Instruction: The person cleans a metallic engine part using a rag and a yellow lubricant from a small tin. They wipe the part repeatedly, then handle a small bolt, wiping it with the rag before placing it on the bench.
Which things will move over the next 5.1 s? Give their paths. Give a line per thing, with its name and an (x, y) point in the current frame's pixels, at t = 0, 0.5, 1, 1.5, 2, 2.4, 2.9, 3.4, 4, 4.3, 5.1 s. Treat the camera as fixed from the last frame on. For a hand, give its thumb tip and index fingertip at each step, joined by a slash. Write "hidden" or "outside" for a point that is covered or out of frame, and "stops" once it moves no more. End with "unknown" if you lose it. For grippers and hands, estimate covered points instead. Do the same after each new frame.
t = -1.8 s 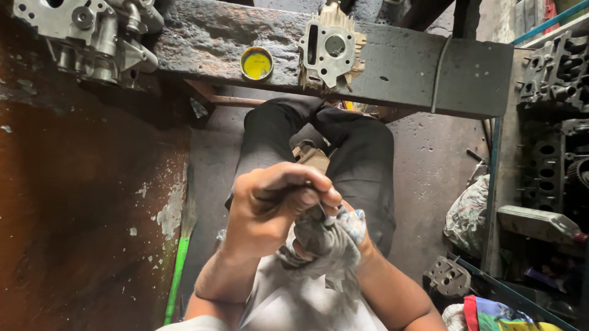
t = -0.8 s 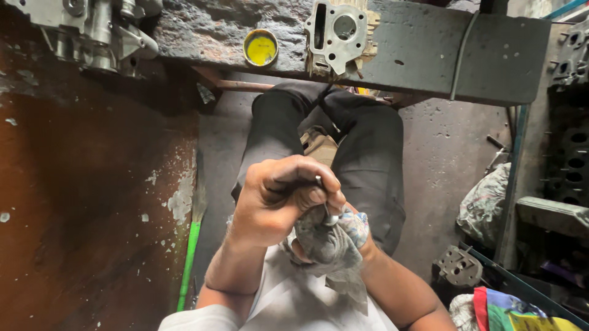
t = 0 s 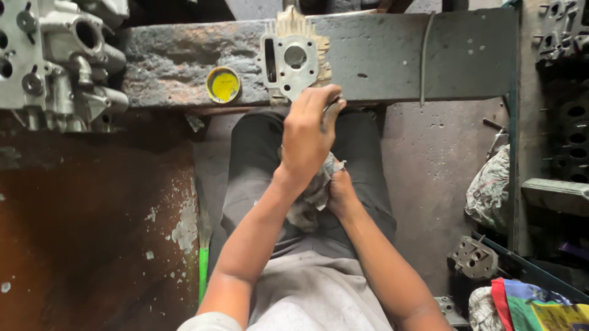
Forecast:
dirty grey rag: (315, 191) (297, 153) (329, 172) (291, 173) (355, 208) (330, 209) (306, 140) (297, 106) (313, 128) (307, 97) (311, 156)
small bolt-like metal valve: (331, 104) (343, 95) (354, 87) stops
small finned cylinder head with flanged pipe: (294, 61) (294, 61) (294, 61) (294, 61) (297, 55) (298, 62) (297, 61) (301, 51) (316, 63) (320, 62) (323, 73)
left hand: (341, 107)/(335, 93) (355, 80)/(353, 63) (330, 145)/(318, 125) (268, 131)/(271, 142) outside outside outside outside (314, 16)/(307, 1) (338, 28)/(330, 16) (347, 31)/(339, 21)
right hand: (322, 158)/(313, 149) (319, 153)/(314, 145) (334, 156)/(321, 148) (307, 192)/(302, 184) (393, 200)/(370, 202) (335, 196)/(325, 185) (298, 102)/(296, 104) (298, 87)/(305, 87) (309, 117)/(306, 118) (312, 115)/(311, 106) (327, 120)/(319, 128)

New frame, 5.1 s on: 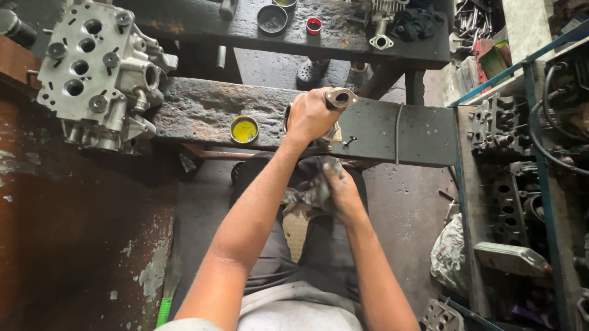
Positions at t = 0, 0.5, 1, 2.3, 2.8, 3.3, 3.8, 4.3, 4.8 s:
dirty grey rag: (311, 193) (374, 169) (307, 199) (304, 183) (381, 165) (304, 215) (303, 214) (307, 205) (310, 202)
right hand: (327, 165)/(320, 171) (309, 159)/(313, 156) (315, 194)/(313, 187) (316, 161)/(308, 155) (314, 163)/(316, 152) (310, 225)/(306, 199) (310, 222)/(309, 196) (313, 222)/(313, 188) (317, 210)/(321, 194)

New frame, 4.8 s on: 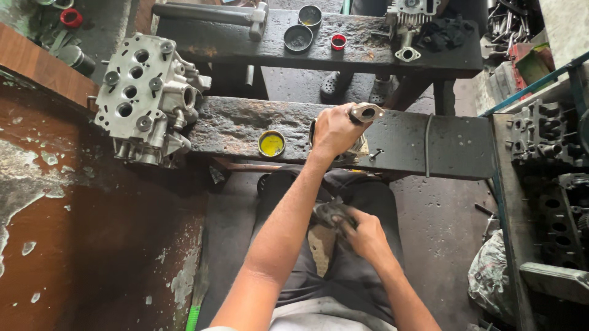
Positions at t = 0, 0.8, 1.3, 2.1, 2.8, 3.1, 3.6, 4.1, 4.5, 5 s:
dirty grey rag: (331, 215) (341, 214) (327, 196) (343, 198) (331, 186) (334, 207) (340, 165) (334, 209) (337, 201) (382, 191)
right hand: (339, 223)/(343, 207) (350, 217)/(354, 221) (331, 176)/(338, 172) (359, 185)/(346, 185) (334, 167)/(329, 163) (354, 189)/(342, 187) (332, 178)/(335, 175) (339, 187)/(331, 182) (349, 187)/(342, 188) (339, 179)/(340, 175)

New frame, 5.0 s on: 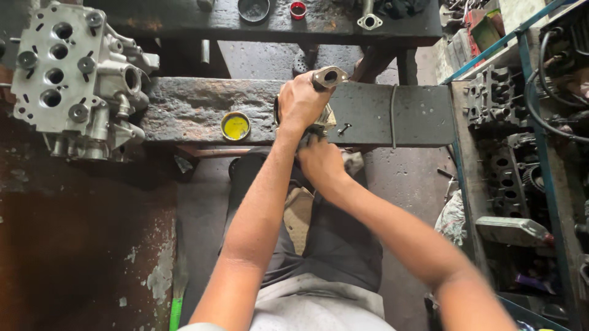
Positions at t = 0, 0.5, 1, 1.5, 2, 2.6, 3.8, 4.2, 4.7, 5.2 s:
dirty grey rag: (350, 161) (305, 191) (298, 166) (304, 160) (304, 140) (301, 163) (305, 165) (303, 140) (304, 164) (311, 157)
right hand: (307, 153)/(308, 148) (304, 183)/(304, 183) (303, 148)/(306, 139) (309, 144)/(302, 137) (306, 149)/(308, 142) (306, 149)/(306, 146) (312, 147)/(308, 143) (308, 150)/(309, 143) (302, 141)/(296, 136) (307, 139)/(301, 135)

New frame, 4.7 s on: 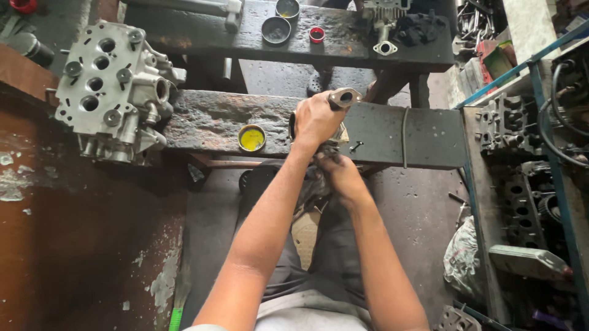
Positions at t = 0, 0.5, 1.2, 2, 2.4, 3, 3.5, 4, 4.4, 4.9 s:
dirty grey rag: (318, 179) (324, 173) (320, 173) (319, 168) (317, 182) (320, 173) (316, 177) (318, 174) (299, 201) (300, 194)
small finned cylinder head with flanged pipe: (334, 134) (331, 131) (329, 131) (331, 129) (329, 135) (329, 129) (330, 131) (329, 129) (327, 133) (306, 128)
left hand: (353, 99)/(342, 96) (347, 99)/(336, 95) (346, 97)/(335, 95) (346, 95)/(335, 96) (348, 95)/(337, 97) (345, 95)/(335, 95) (346, 96)/(336, 94) (344, 97)/(333, 93) (340, 94)/(328, 82) (313, 83)/(302, 91)
right hand: (316, 157)/(311, 152) (322, 156)/(316, 152) (314, 156)/(311, 155) (317, 152)/(312, 153) (318, 174)/(313, 175) (316, 153)/(312, 152) (315, 160)/(315, 161) (319, 155)/(313, 156) (304, 188)/(299, 188) (302, 186)/(300, 187)

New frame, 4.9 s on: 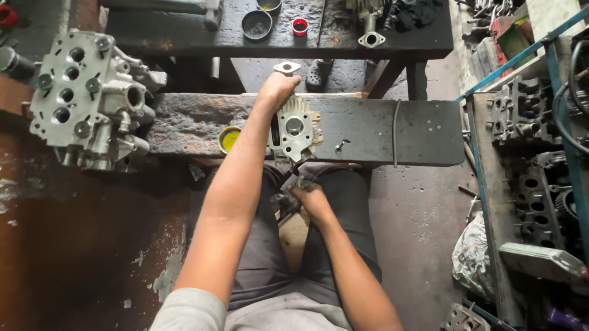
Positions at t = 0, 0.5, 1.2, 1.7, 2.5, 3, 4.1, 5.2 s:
dirty grey rag: (289, 197) (282, 197) (281, 220) (298, 230) (353, 227) (358, 206) (341, 204) (305, 203)
small bolt-like metal valve: (341, 145) (341, 145) (341, 145) (341, 145) hidden hidden (194, 180) hidden
left hand: (298, 81)/(289, 89) (267, 122)/(266, 120) (276, 214)/(274, 208) (289, 212)/(290, 200) (346, 151)/(346, 137) (303, 165)/(287, 152) (200, 173)/(196, 166) (303, 226)/(301, 230)
right hand: (291, 188)/(290, 189) (286, 197)/(282, 197) (293, 211)/(285, 205) (309, 210)/(294, 212) (376, 213)/(361, 203) (398, 199)/(379, 186) (375, 199)/(352, 183) (328, 195)/(324, 198)

